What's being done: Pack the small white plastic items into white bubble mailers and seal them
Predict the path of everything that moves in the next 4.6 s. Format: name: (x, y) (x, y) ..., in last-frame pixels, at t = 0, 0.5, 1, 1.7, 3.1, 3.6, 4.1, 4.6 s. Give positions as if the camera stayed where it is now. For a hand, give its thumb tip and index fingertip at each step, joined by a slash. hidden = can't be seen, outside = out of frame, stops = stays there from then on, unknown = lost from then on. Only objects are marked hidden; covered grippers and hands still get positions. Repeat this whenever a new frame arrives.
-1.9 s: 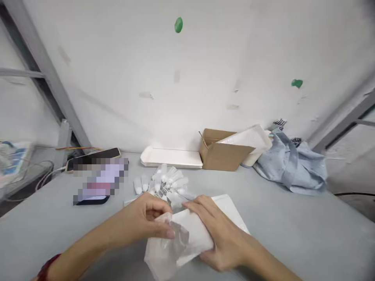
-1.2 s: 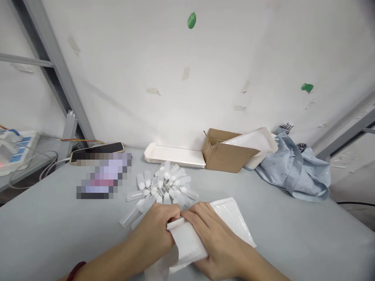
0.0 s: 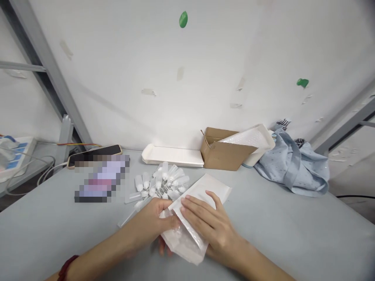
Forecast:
white bubble mailer: (196, 216) (203, 206) (200, 207) (199, 200) (231, 186) (230, 187) (225, 181) (222, 179)
left hand: (189, 222)/(184, 225) (186, 203)/(178, 224) (184, 226)/(176, 237) (185, 248)/(188, 235) (202, 199)/(192, 216) (217, 185)/(214, 183) (193, 160)/(191, 156) (181, 159)/(179, 159)
right hand: (192, 225)/(183, 212) (207, 217)/(193, 209) (202, 216)/(190, 208) (196, 219)/(185, 204) (206, 216)/(214, 194) (212, 209)/(210, 185) (211, 194)/(207, 177) (226, 190)/(207, 176)

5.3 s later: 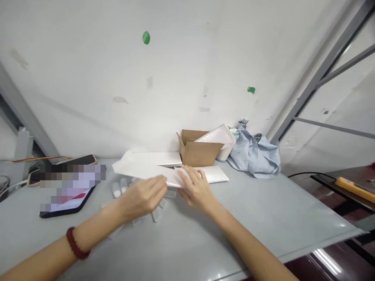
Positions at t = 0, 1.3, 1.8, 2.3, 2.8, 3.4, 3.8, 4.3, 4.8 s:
white bubble mailer: (151, 170) (177, 201) (176, 203) (175, 200) (173, 202) (183, 189) (189, 193) stops
left hand: (163, 187)/(165, 190) (156, 210)/(158, 212) (153, 203)/(147, 210) (148, 198)/(138, 211) (157, 199)/(162, 198) (140, 179)/(145, 180) (149, 192)/(156, 188) (130, 175)/(133, 176) (141, 183)/(143, 180)
right hand: (180, 188)/(177, 171) (172, 223)/(163, 185) (171, 221)/(156, 196) (169, 217)/(156, 197) (175, 212)/(159, 199) (189, 195)/(172, 175) (184, 198)/(175, 178) (184, 200)/(176, 182) (182, 202)/(175, 184)

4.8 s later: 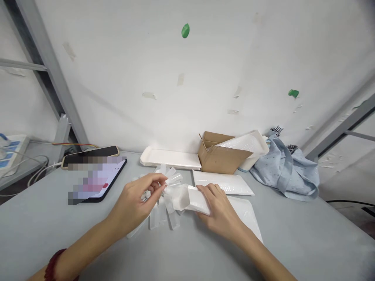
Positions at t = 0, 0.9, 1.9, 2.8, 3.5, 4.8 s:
white bubble mailer: (218, 208) (220, 192) (216, 211) (220, 199) (215, 208) (211, 212)
small white plastic tube: hidden hidden (174, 226) (178, 216) (169, 193) hidden
left hand: (164, 185)/(166, 182) (157, 196)/(164, 198) (173, 210)/(185, 212) (167, 227)/(184, 230) (173, 198)/(177, 191) (177, 204)/(189, 202)
right hand: (201, 211)/(195, 190) (208, 196)/(207, 177) (202, 214)/(191, 193) (207, 199)/(202, 182) (202, 211)/(193, 190) (203, 219)/(190, 196)

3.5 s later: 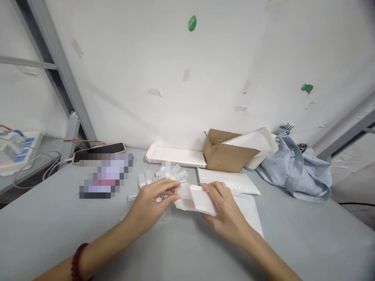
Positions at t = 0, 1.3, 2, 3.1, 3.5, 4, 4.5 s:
white bubble mailer: (220, 205) (217, 210) (217, 210) (209, 207) (206, 205) (213, 210) (214, 205)
left hand: (179, 194)/(182, 188) (183, 200)/(194, 199) (188, 209)/(197, 219) (193, 214)/(190, 233) (179, 183)/(193, 198) (174, 217)/(184, 195) (176, 215)/(187, 200)
right hand: (207, 208)/(199, 187) (209, 216)/(195, 192) (197, 220)/(198, 187) (203, 213)/(188, 192) (211, 213)/(197, 185) (212, 212)/(194, 194) (201, 220)/(192, 192)

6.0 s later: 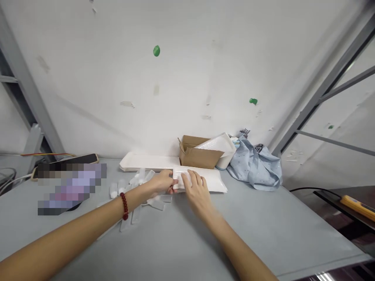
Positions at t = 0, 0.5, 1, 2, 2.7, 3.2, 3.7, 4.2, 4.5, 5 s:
white bubble mailer: (150, 161) (150, 161) (152, 160) (153, 170) (169, 210) (168, 215) (165, 215) (171, 208) (177, 207) (178, 211)
left hand: (182, 180)/(182, 183) (171, 172)/(169, 168) (163, 167)/(163, 162) (122, 172)/(123, 167) (145, 217)/(152, 215) (147, 209)/(143, 219) (146, 209)/(130, 219) (138, 192)/(134, 203) (140, 206)/(138, 205) (134, 210)/(136, 203)
right hand: (189, 184)/(182, 175) (193, 183)/(195, 176) unknown

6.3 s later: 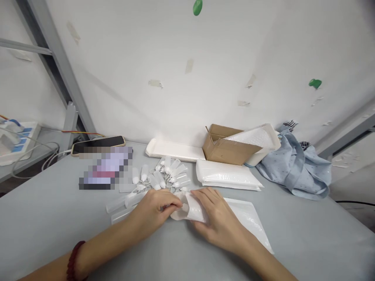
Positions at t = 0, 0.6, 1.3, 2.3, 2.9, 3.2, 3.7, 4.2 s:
white bubble mailer: (224, 216) (224, 210) (227, 207) (220, 220) (225, 200) (225, 202) (224, 206) (220, 205)
left hand: (177, 204)/(184, 209) (165, 184)/(170, 186) (161, 177)/(157, 181) (179, 219)/(174, 234) (169, 192)/(177, 196) (171, 202)/(184, 201) (171, 202)/(172, 207) (163, 172)/(161, 171)
right hand: (200, 219)/(190, 197) (202, 210)/(196, 190) (203, 206)/(198, 187) (197, 231)/(183, 208) (208, 196)/(204, 179) (207, 198)/(202, 182) (205, 204)/(199, 186) (206, 207)/(199, 187)

